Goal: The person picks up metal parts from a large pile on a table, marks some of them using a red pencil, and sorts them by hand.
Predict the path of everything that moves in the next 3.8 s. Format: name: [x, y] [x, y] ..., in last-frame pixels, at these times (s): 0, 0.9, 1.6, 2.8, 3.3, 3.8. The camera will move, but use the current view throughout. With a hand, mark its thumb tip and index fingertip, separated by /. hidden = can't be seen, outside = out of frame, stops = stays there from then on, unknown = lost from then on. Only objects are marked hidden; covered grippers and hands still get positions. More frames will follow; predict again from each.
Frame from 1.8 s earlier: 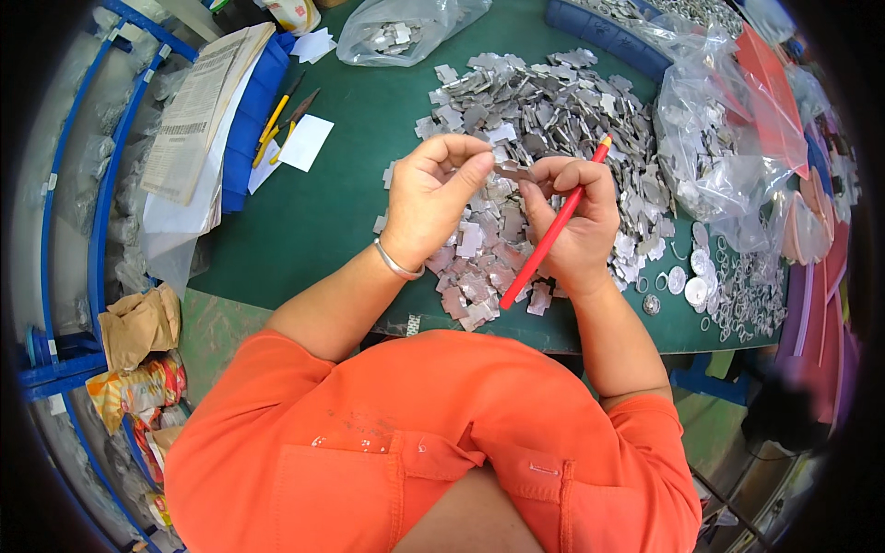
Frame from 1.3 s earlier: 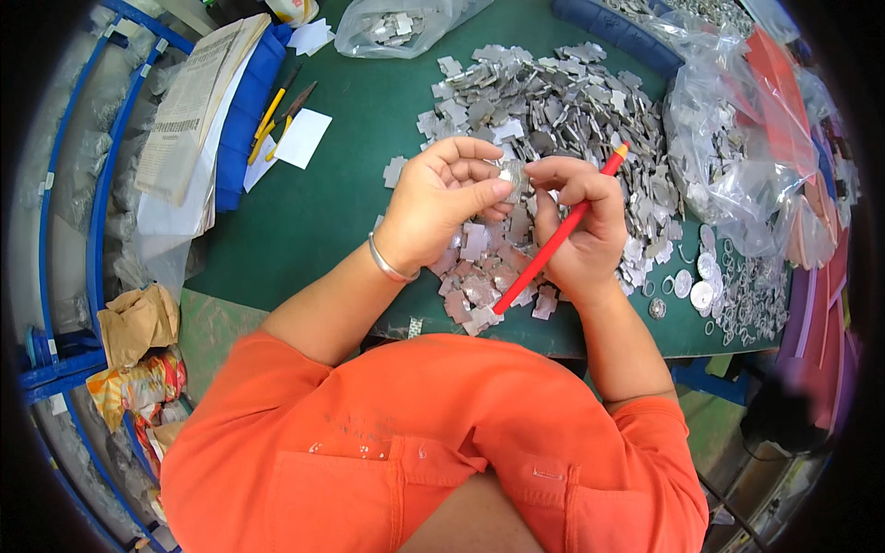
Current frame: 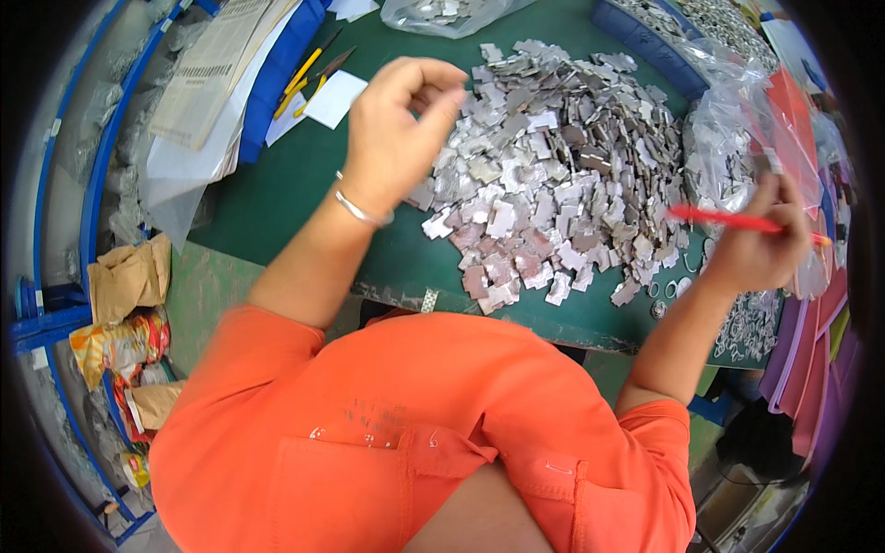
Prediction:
red pencil: [744, 223] [588, 226] [605, 227] [588, 222] [597, 219] [611, 230]
flat metal part: hidden [541, 188] [542, 181] [542, 174] [544, 170] [561, 165]
left hand: [456, 105]/[456, 89] [531, 195]/[530, 173] [523, 192]/[531, 176] [531, 177]/[526, 162] [524, 179]/[529, 167] [509, 164]/[512, 150]
right hand: [752, 171]/[761, 190] [559, 194]/[590, 199] [573, 172]/[584, 180] [554, 191]/[580, 204] [569, 179]/[599, 188] [607, 176]/[633, 198]

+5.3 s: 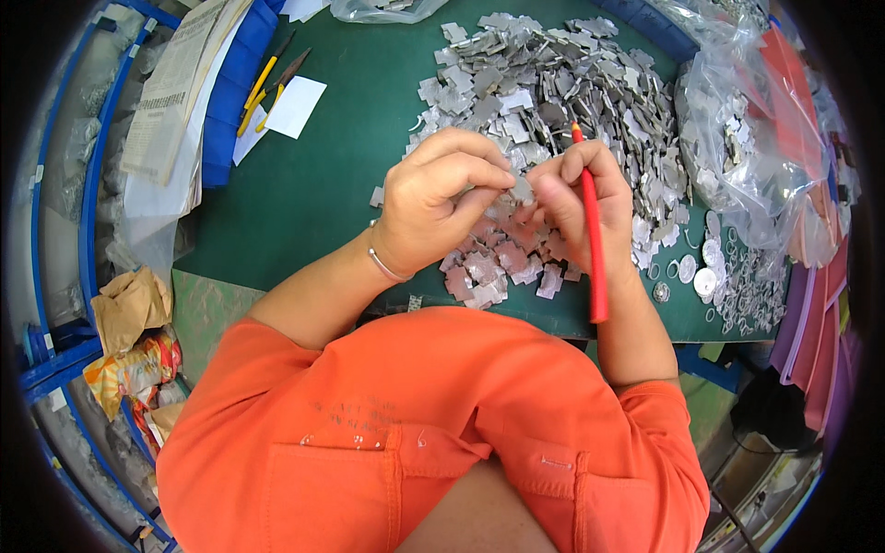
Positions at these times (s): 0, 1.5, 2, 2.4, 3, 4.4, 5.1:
red pencil: [592, 221] [568, 219] [744, 66] [563, 191] [571, 201] [577, 201] [581, 205]
flat metal part: hidden hidden hidden [483, 160] [511, 168] [516, 153] [525, 154]
left hand: [491, 178]/[502, 176] [492, 193]/[491, 170] [439, 146]/[436, 131] [475, 172]/[466, 150] [499, 166]/[499, 143] [492, 159]/[492, 148] [501, 146]/[504, 152]
right hand: [535, 180]/[565, 179] [527, 188]/[561, 191] [701, 27]/[707, 40] [536, 153]/[567, 154] [546, 163]/[566, 174] [537, 164]/[572, 170] [537, 164]/[573, 168]

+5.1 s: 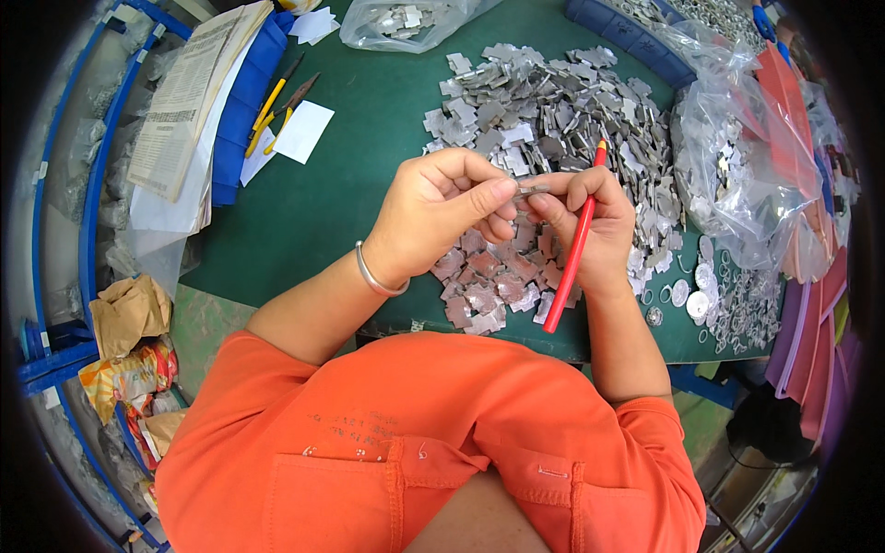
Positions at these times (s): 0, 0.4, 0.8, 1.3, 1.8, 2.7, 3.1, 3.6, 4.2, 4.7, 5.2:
red pencil: [578, 239] [596, 212] [746, 226] [577, 209] [578, 229] [699, 231] [650, 196] [576, 222] [589, 230] [770, 212] [581, 203]
flat metal part: [527, 191] [532, 190] [753, 164] hidden hidden hidden hidden hidden hidden hidden hidden
flat metal part: hidden hidden hidden [484, 161] [523, 189] [705, 165] hidden hidden hidden hidden hidden
flat metal part: hidden hidden hidden hidden hidden hidden [455, 135] [529, 180] [526, 189] hidden hidden
left hand: [504, 184]/[506, 189] [502, 206]/[501, 197] [450, 157]/[450, 146] [474, 167]/[478, 156] [492, 172]/[505, 170] [456, 141]/[460, 134] [458, 149]/[451, 115] [518, 207]/[509, 167] [504, 200]/[504, 179] [444, 121]/[435, 105] [488, 153]/[481, 133]
right hand: [537, 199]/[571, 204] [559, 174]/[571, 180] [741, 175]/[748, 203] [555, 178]/[577, 178] [541, 200]/[573, 211] [708, 180]/[720, 203] [640, 152]/[656, 156] [542, 192]/[571, 203] [562, 181]/[579, 185] [771, 177]/[779, 199] [556, 176]/[583, 180]

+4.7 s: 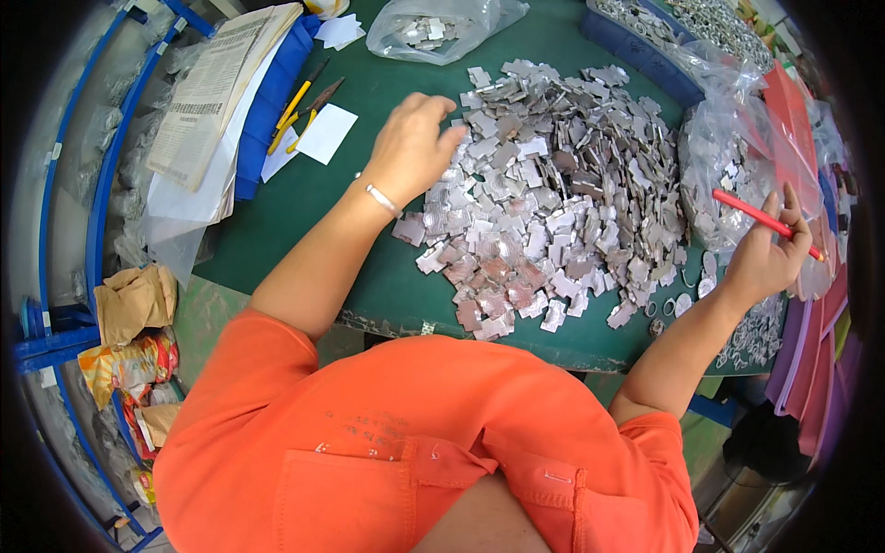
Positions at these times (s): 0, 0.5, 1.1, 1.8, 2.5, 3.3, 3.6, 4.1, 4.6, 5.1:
red pencil: [767, 221] [587, 212] [590, 240] [607, 217] [582, 221] [627, 252] [585, 230] [589, 233] [718, 90] [651, 211]
flat metal part: hidden [507, 154] [544, 196] [577, 178] hidden hidden hidden hidden hidden hidden
flat metal part: hidden hidden hidden [525, 175] [540, 184] [540, 188] [546, 184] [547, 191] hidden hidden
left hand: [459, 132]/[451, 116] [501, 163]/[494, 144] [523, 185]/[523, 182] [519, 178]/[517, 161] [526, 174]/[532, 163] [524, 184]/[528, 168] [527, 172]/[533, 163] [528, 168]/[542, 203] [494, 138]/[499, 142] [490, 166]/[483, 140]
right hand: [768, 188]/[776, 208] [564, 186]/[589, 190] [563, 202]/[587, 215] [592, 178]/[612, 194] [553, 200]/[580, 197] [592, 215]/[575, 207] [558, 202]/[583, 190] [552, 209]/[589, 201] [684, 52]/[687, 57] [629, 156]/[617, 158]

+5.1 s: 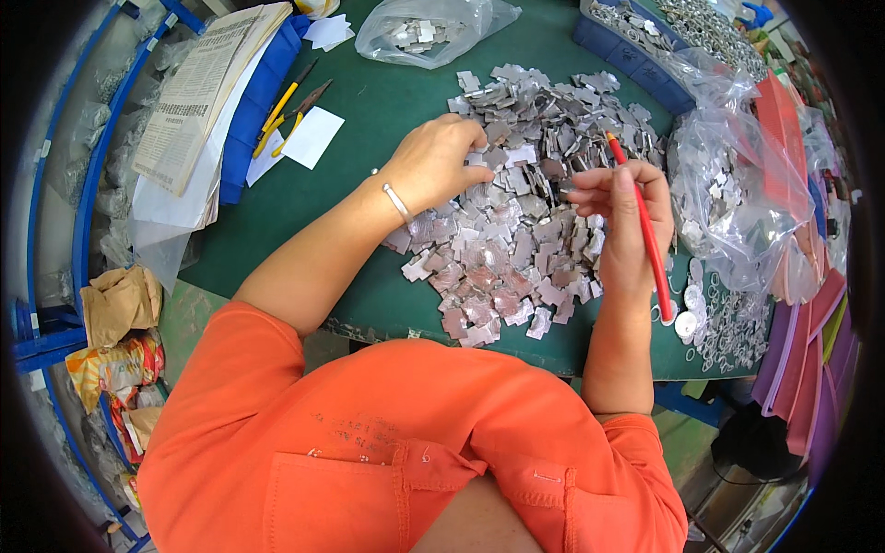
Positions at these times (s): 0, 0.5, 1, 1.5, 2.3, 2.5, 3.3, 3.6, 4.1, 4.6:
red pencil: [644, 225] [586, 240] [585, 243] [594, 246] [597, 244] [598, 241] [577, 255] [761, 256] [571, 288] [595, 296]
flat metal part: [492, 158] [529, 201] [534, 207] [535, 199] [528, 200] [533, 202] [538, 210] hidden hidden hidden
flat metal part: hidden hidden hidden hidden hidden hidden hidden hidden [519, 241] [522, 263]
left hand: [482, 173]/[476, 145] [509, 170]/[511, 163] [515, 200]/[516, 193] [515, 199]/[516, 187] [514, 198]/[516, 176] [503, 182]/[513, 183] [513, 190]/[516, 172] [460, 172]/[451, 155] [513, 246]/[515, 228] [507, 234]/[512, 248]
right hand: [625, 169]/[612, 170] [532, 218]/[562, 196] [552, 212]/[578, 205] [546, 217]/[585, 206] [548, 217]/[582, 201] [548, 216]/[582, 200] [556, 217]/[576, 226] [756, 202]/[765, 212] [538, 251]/[566, 248] [540, 269]/[575, 253]

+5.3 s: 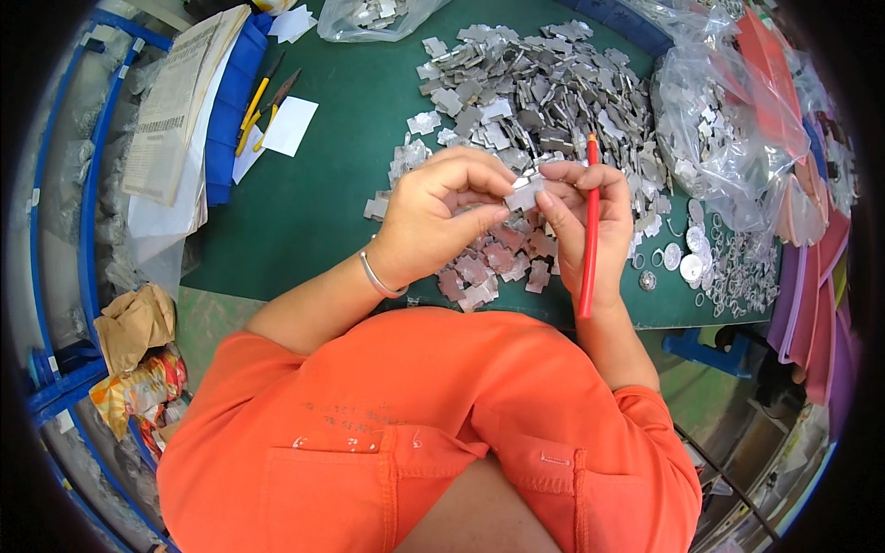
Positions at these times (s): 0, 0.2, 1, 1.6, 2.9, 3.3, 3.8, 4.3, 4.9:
red pencil: [590, 227] [597, 238] [576, 204] [583, 221] [572, 235] [707, 184] [574, 214] [597, 208] [742, 176]
flat metal part: hidden hidden [480, 160] [517, 180] [526, 190] hidden hidden hidden hidden
flat metal part: hidden hidden hidden hidden hidden [429, 124] [516, 165] [515, 175] hidden
left hand: [501, 214]/[505, 193] [502, 214]/[506, 186] [473, 168]/[471, 153] [487, 162]/[507, 186] [488, 170]/[485, 157] [423, 127]/[411, 113] [493, 165]/[496, 156] [497, 178]/[496, 165] [413, 141]/[408, 122]
right hand: [545, 197]/[577, 179] [547, 209]/[595, 198] [546, 164]/[559, 164] [533, 191]/[569, 186] [547, 201]/[567, 204] [695, 131]/[708, 138] [529, 183]/[561, 184] [561, 164]/[571, 162] [735, 130]/[746, 136]

